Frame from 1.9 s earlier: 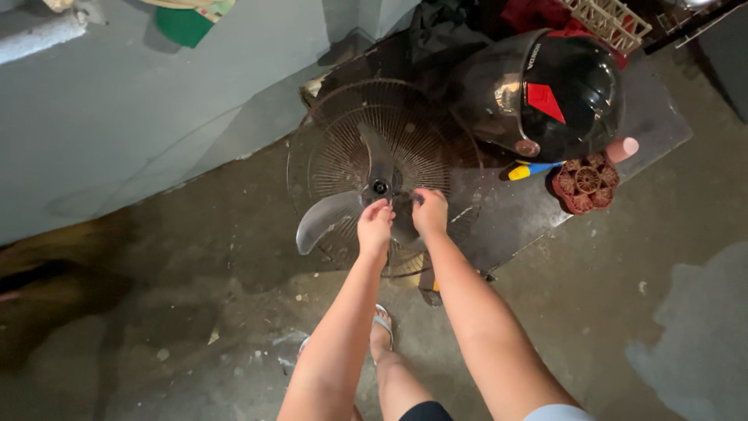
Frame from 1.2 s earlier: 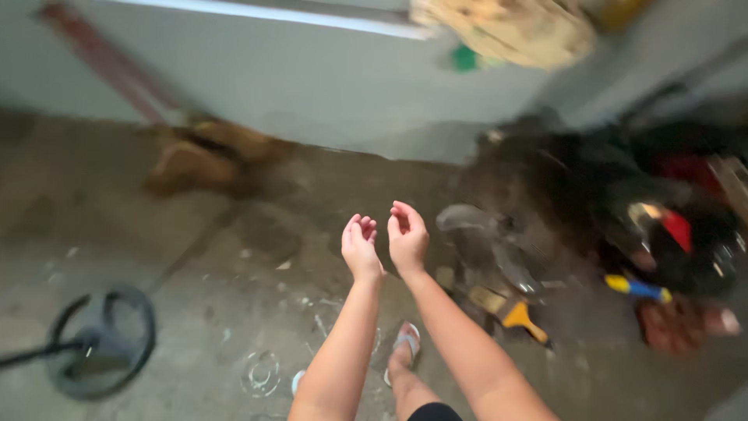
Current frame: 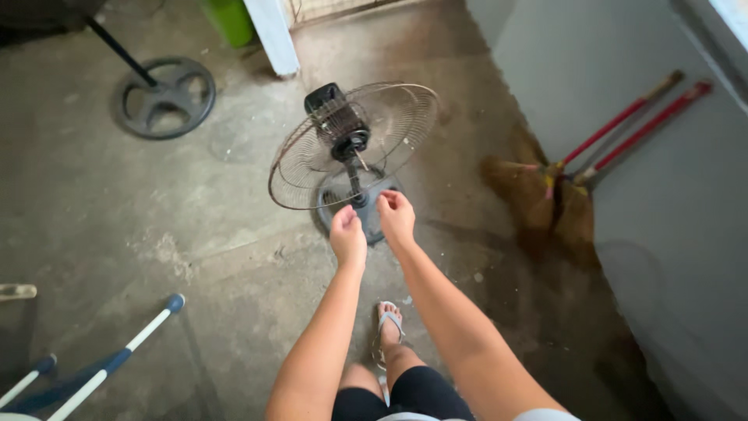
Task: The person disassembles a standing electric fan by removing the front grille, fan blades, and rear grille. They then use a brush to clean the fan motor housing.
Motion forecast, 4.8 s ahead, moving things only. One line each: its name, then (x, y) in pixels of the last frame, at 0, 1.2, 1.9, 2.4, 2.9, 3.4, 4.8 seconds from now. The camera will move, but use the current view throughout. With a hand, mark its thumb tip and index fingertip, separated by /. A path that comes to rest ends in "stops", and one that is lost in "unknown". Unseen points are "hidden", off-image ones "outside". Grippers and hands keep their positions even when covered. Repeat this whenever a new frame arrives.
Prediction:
black plastic grille lock nut: (349, 145) (349, 145) (372, 114) (379, 116) stops
standing fan with rusty wire rear grille: (348, 140) (348, 140) (348, 140) (348, 140) (348, 140) (373, 116) (378, 117)
left hand: (355, 217)/(351, 206) (333, 156)/(336, 143) (360, 137)/(362, 120) (363, 139)/(367, 119) (364, 144)/(367, 132) (362, 116)/(366, 99) (362, 148)/(357, 130)
right hand: (380, 197)/(382, 193) (370, 154)/(361, 133) (371, 122)/(386, 107) (376, 119)/(391, 105) (370, 118)/(395, 102) (370, 119)/(388, 101) (372, 117)/(398, 107)

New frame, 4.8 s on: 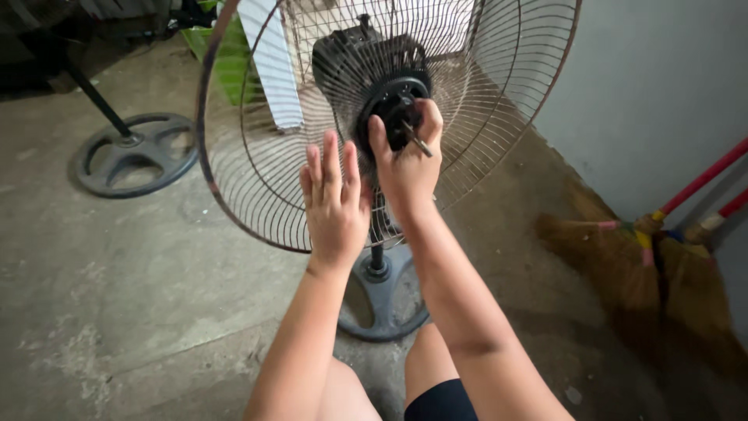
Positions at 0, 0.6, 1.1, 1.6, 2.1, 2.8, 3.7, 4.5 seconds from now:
black plastic grille lock nut: (395, 111) (399, 116) (382, 111) (382, 111) (382, 111) (385, 111) (380, 115) (389, 107)
standing fan with rusty wire rear grille: (386, 105) (387, 112) (373, 108) (373, 108) (373, 108) (373, 108) (370, 112) (379, 106)
left hand: (361, 182)/(349, 143) (392, 146)/(364, 113) (372, 172)/(350, 143) (351, 181)/(353, 171) (358, 178)/(362, 151) (363, 124)/(382, 160) (359, 139)/(374, 121) (375, 119)/(387, 116)
right hand: (376, 123)/(423, 101) (377, 137)/(407, 97) (364, 148)/(422, 120) (390, 143)/(400, 152) (389, 152)/(385, 152) (369, 126)/(404, 97) (366, 127)/(393, 109) (403, 124)/(384, 94)

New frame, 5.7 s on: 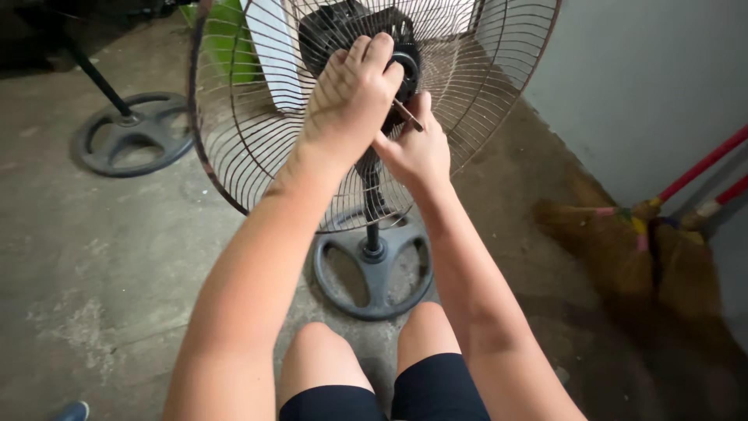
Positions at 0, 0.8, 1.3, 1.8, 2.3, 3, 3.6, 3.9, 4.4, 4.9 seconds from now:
black plastic grille lock nut: (395, 84) (383, 90) (380, 95) (391, 81) (379, 87) (370, 87) (366, 84) (373, 81) (370, 75) (377, 85)
standing fan with rusty wire rear grille: (378, 80) (369, 81) (364, 84) (374, 73) (363, 78) (353, 80) (349, 77) (358, 75) (361, 72) (372, 79)
left hand: (385, 77)/(388, 65) (380, 99)/(383, 72) (374, 111)/(378, 84) (377, 110)/(393, 74) (367, 104)/(390, 71) (356, 94)/(368, 75) (358, 96)/(364, 75) (368, 105)/(377, 70) (346, 103)/(403, 108) (419, 109)/(365, 78)
right hand: (368, 126)/(408, 117) (356, 124)/(398, 115) (369, 123)/(395, 113) (374, 109)/(403, 100) (353, 110)/(381, 91) (348, 125)/(379, 99) (342, 126)/(380, 99) (353, 122)/(386, 91) (364, 73)/(418, 80) (377, 90)/(410, 65)

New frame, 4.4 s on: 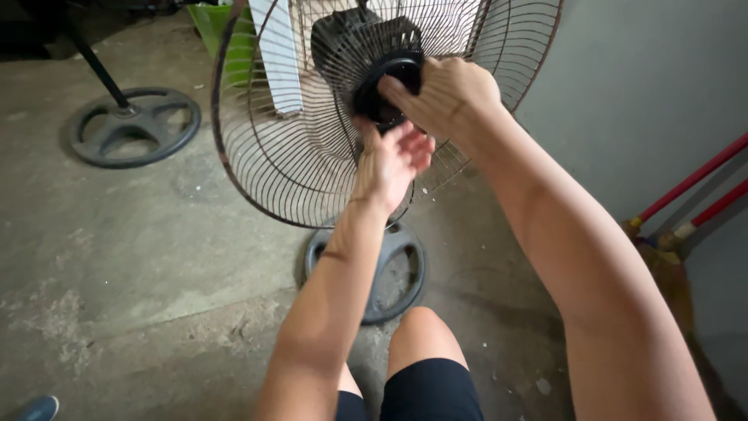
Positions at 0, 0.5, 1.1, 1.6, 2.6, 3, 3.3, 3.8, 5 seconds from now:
black plastic grille lock nut: (390, 89) (397, 98) (400, 109) (411, 114) (430, 118) (429, 111) (425, 109) (421, 109) (431, 104)
standing fan with rusty wire rear grille: (382, 85) (392, 93) (391, 103) (403, 107) (421, 112) (421, 104) (415, 102) (412, 101) (419, 96)
left hand: (366, 114)/(419, 121) (436, 122)/(386, 91) (393, 128)/(415, 113) (395, 137)/(419, 110) (401, 136)/(423, 106) (406, 129)/(424, 100) (405, 128)/(423, 94) (398, 125)/(413, 94) (417, 114)/(424, 94)
right hand: (387, 87)/(436, 95) (396, 103)/(429, 81) (400, 124)/(442, 126) (395, 140)/(444, 134) (415, 146)/(450, 112) (409, 137)/(453, 105) (408, 136)/(444, 104) (403, 136)/(440, 106) (410, 139)/(437, 109)

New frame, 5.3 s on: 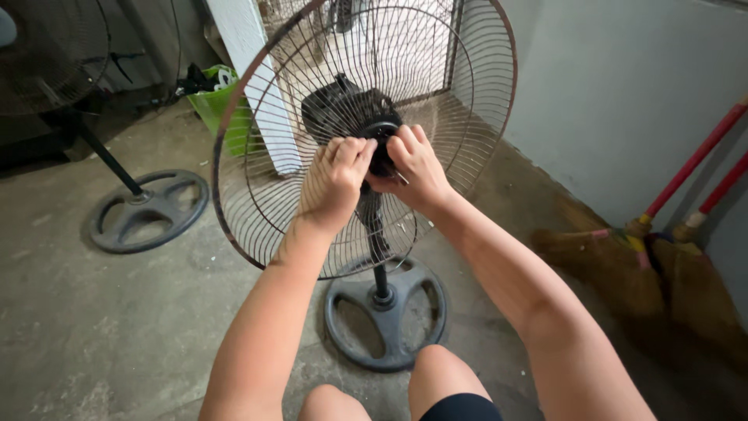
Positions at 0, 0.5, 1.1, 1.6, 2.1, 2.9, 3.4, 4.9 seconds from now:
black plastic grille lock nut: (380, 146) (368, 133) (391, 130) (395, 137) (385, 141) (385, 140) (387, 134) (386, 133)
standing fan with rusty wire rear grille: (369, 139) (362, 124) (383, 118) (383, 126) (375, 132) (378, 130) (384, 123) (384, 123)
left hand: (366, 158)/(371, 138) (369, 160)/(357, 167) (377, 179)/(375, 141) (377, 158)/(387, 126) (371, 161)/(380, 129) (369, 185)/(373, 153) (370, 168)/(375, 143) (375, 177)/(373, 144)
right hand: (375, 182)/(388, 151) (399, 159)/(367, 137) (380, 158)/(412, 124) (385, 168)/(400, 130) (381, 167)/(399, 131) (382, 161)/(405, 126) (384, 164)/(410, 127) (391, 158)/(393, 121)

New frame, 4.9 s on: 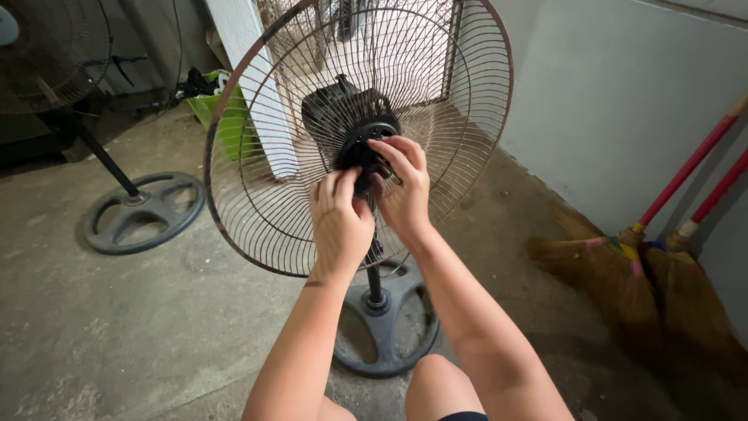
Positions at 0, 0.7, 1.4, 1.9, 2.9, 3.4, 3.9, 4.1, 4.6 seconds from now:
left hand: (358, 196)/(354, 164) (364, 197)/(358, 154) (362, 191)/(358, 155) (365, 177)/(372, 143) (362, 186)/(354, 141) (358, 186)/(358, 150) (363, 186)/(360, 155) (359, 187)/(360, 158) (362, 189)/(364, 164)
right hand: (374, 177)/(374, 142) (385, 173)/(385, 140) (368, 171)/(394, 130) (366, 174)/(398, 145) (364, 177)/(397, 138) (363, 173)/(390, 140) (364, 177)/(398, 141) (366, 175)/(392, 139) (372, 176)/(402, 134)

